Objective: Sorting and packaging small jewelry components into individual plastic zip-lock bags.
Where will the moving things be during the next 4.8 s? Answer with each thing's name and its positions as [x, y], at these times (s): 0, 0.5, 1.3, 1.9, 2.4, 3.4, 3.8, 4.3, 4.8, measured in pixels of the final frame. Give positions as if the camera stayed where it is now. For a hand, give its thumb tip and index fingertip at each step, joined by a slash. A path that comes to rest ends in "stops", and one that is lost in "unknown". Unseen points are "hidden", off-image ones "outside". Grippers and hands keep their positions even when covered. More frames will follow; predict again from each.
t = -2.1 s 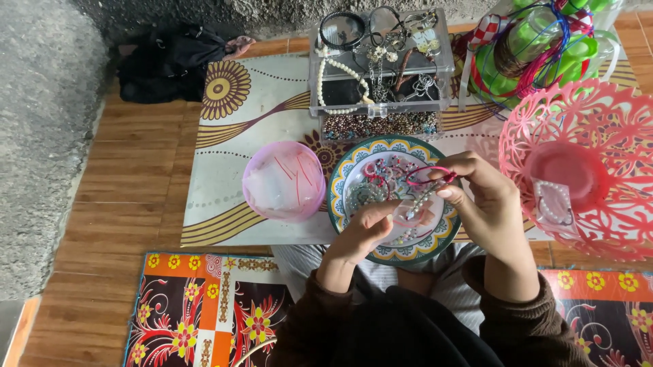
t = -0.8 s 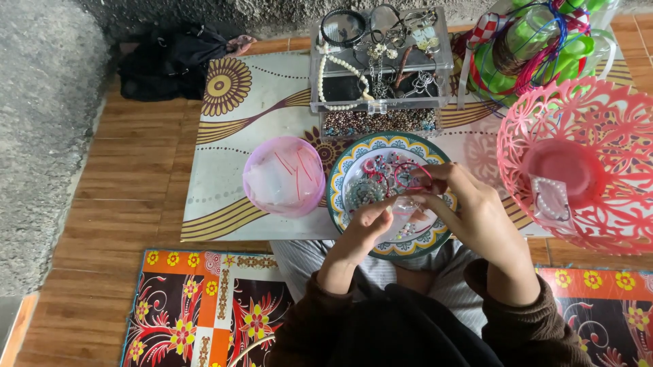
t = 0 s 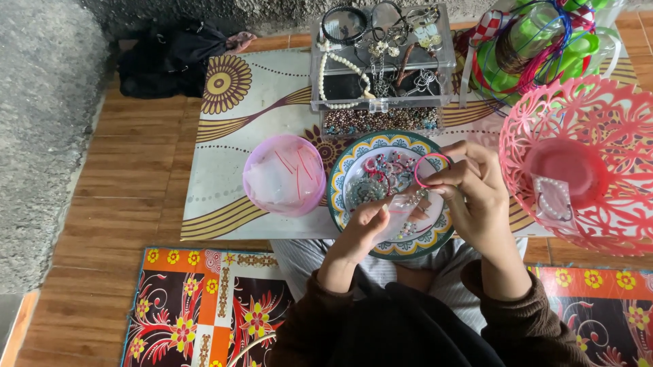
small clear zip-lock bag: [402, 217] [403, 219] [396, 222] [392, 222] [394, 225] [373, 213] [362, 205] [348, 200] [349, 193]
pink cord bracelet with beads: [424, 181] [413, 199] [402, 211] [397, 218] [397, 224] [376, 211] [363, 202] [349, 197] [349, 191]
left hand: [384, 212]/[403, 197] [389, 213]/[404, 190] [391, 210]/[407, 186] [380, 195]/[401, 203] [386, 202]/[407, 219] [353, 195]/[395, 183] [344, 190]/[376, 178] [325, 200]/[357, 187] [325, 180]/[358, 175]
right hand: [434, 182]/[425, 180] [430, 189]/[416, 187] [405, 206]/[404, 203] [404, 217]/[402, 198] [404, 222]/[404, 217] [437, 162]/[432, 153] [423, 162]/[420, 152] [403, 176]/[408, 169] [415, 162]/[402, 150]

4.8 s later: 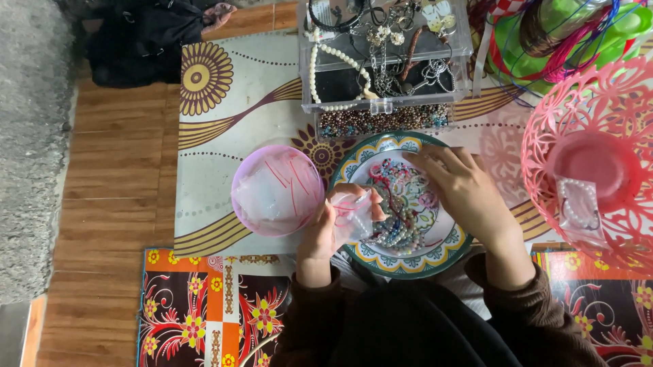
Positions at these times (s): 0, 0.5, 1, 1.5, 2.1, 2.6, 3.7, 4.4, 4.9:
small clear zip-lock bag: [353, 217] [355, 210] [352, 221] [361, 214] [362, 215] [366, 216] [389, 221] [405, 240] [402, 241]
pink cord bracelet with beads: [353, 215] [355, 206] [350, 219] [358, 214] [360, 216] [363, 217] [386, 219] [405, 238] [402, 232]
small white beaded ring: hidden hidden hidden hidden [430, 156] [432, 194] [426, 201] [414, 229] [407, 247]
left hand: [325, 206]/[362, 193] [328, 192]/[367, 183] [326, 207]/[364, 197] [333, 191]/[370, 175] [330, 194]/[364, 168] [328, 196]/[360, 159] [355, 191]/[398, 165] [396, 208]/[430, 203] [388, 205]/[426, 208]
right hand: [427, 172]/[412, 159] [398, 182]/[389, 173] [423, 174]/[424, 169] [409, 182]/[414, 176] [438, 160]/[439, 154] [442, 189]/[438, 186] [432, 196]/[433, 190] [409, 219]/[411, 217] [411, 252]/[426, 238]

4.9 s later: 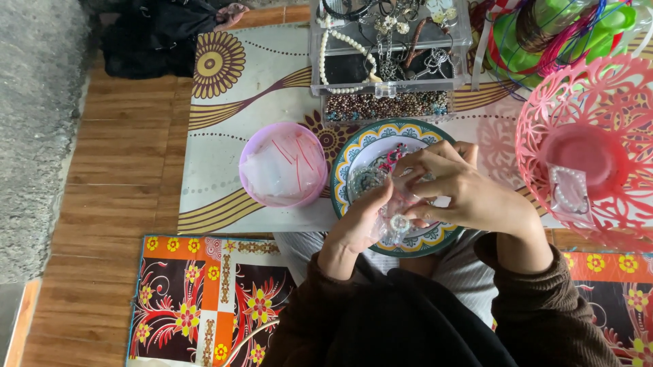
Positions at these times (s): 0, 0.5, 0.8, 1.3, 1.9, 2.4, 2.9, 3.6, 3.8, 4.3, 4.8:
small clear zip-lock bag: [396, 214] [407, 170] [410, 172] [409, 177] [398, 188] [384, 187] [413, 192] [411, 207] [414, 213] [413, 219] [415, 221]
pink cord bracelet with beads: [396, 208] [408, 164] [409, 166] [409, 171] [401, 184] [387, 184] hidden hidden hidden hidden hidden
small white beaded ring: [400, 222] [400, 182] [390, 186] [381, 187] [377, 200] hidden hidden hidden hidden hidden hidden
left hand: [384, 181]/[420, 188] [390, 189]/[400, 183] [395, 195]/[399, 183] [399, 193]/[400, 184] [404, 204]/[403, 186] [394, 191]/[392, 177] [407, 204]/[406, 187] [400, 200]/[400, 200] [406, 207]/[405, 207] [408, 219]/[403, 219] [412, 217]/[408, 215]
right hand: [403, 220]/[418, 210] [423, 180]/[424, 178] [409, 195]/[400, 175] [411, 194]/[406, 176] [410, 217]/[401, 187] [407, 188]/[413, 179] [424, 187]/[432, 173] [407, 204]/[413, 192] [421, 207]/[414, 205] [427, 216]/[419, 211] [425, 210]/[416, 209]

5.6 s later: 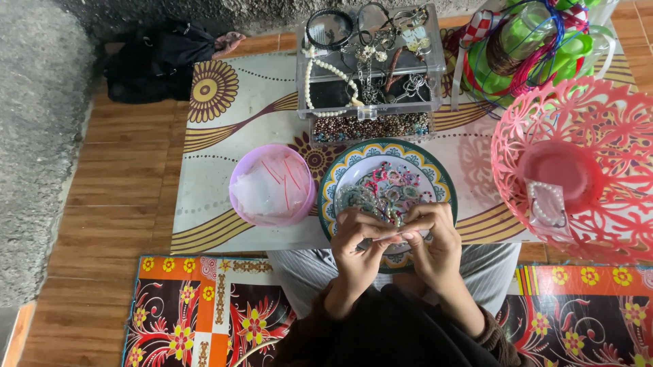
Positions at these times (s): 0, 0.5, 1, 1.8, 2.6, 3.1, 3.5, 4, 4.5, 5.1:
small clear zip-lock bag: [398, 239] [444, 228] [582, 190] [555, 210] hidden hidden hidden [555, 217] stops
pink cord bracelet with beads: hidden hidden [588, 194] [564, 212] hidden hidden hidden [561, 221] stops
small clear zip-lock bag: hidden hidden hidden hidden hidden [278, 183] [284, 181] [378, 199] [389, 217] [388, 232]
left hand: [404, 234]/[398, 234] [449, 225]/[448, 226] [574, 225]/[602, 210] [555, 235]/[559, 219] [261, 207]/[258, 198] [272, 200]/[269, 181] [313, 189]/[262, 157] [400, 209]/[372, 171] [392, 252]/[395, 194] [384, 248]/[388, 241]
right hand: [403, 229]/[398, 229] [456, 225]/[448, 222] [626, 226]/[623, 213] [586, 210]/[600, 188] [291, 201]/[285, 187] [291, 180]/[283, 172] [306, 181]/[294, 174] [418, 191]/[409, 180] [410, 217]/[406, 195] [396, 211]/[402, 214]

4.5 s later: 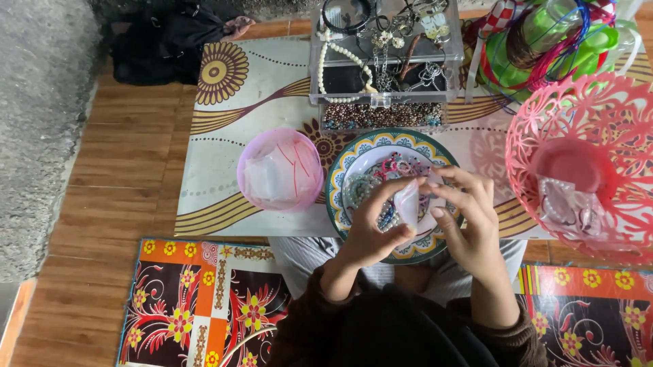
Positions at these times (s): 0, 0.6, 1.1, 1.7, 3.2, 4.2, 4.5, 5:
small clear zip-lock bag: [412, 202] [408, 219] [400, 233] [403, 243] [396, 211] [357, 183] [351, 179] [356, 175]
left hand: [416, 235]/[418, 179] [403, 234]/[406, 228] [387, 227]/[417, 202] [390, 232]/[417, 207] [402, 199]/[408, 193] [369, 199]/[358, 160] [361, 193]/[352, 158] [355, 192]/[345, 155]
right hand: [433, 204]/[430, 181] [418, 198]/[424, 200] [402, 216]/[401, 202] [400, 219]/[404, 211] [416, 187]/[410, 171] [378, 230]/[372, 204] [378, 227]/[377, 211] [395, 189]/[389, 195]

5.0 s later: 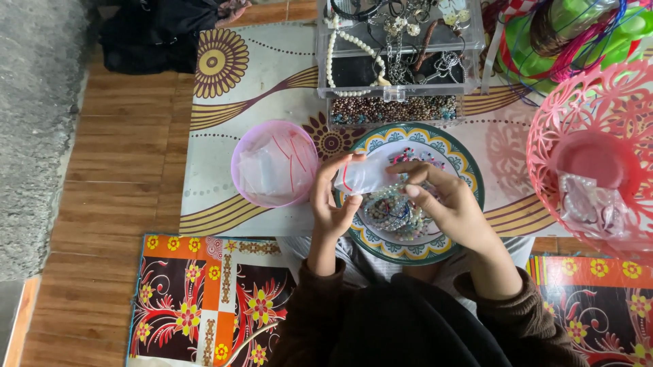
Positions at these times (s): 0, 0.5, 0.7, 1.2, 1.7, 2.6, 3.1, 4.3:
small clear zip-lock bag: [365, 175] [367, 189] [369, 194] [363, 186] [369, 195] [416, 216] [408, 214] [397, 209]
pale green crystal bead bracelet: [408, 204] [403, 192] [403, 193] [405, 194] [450, 181] [458, 178] [432, 187] [414, 207]
left hand: [364, 194]/[352, 152] [385, 206]/[379, 158] [347, 222]/[382, 153] [346, 208]/[372, 153] [353, 188]/[383, 160] [403, 220]/[424, 202] [391, 213]/[408, 196] [379, 204]/[394, 196]
right hand: [408, 190]/[400, 195] [427, 176]/[414, 185] [426, 177]/[414, 184] [429, 174]/[418, 184] [471, 159]/[458, 171] [480, 186]/[466, 166] [456, 198]/[424, 189] [440, 208]/[412, 187]

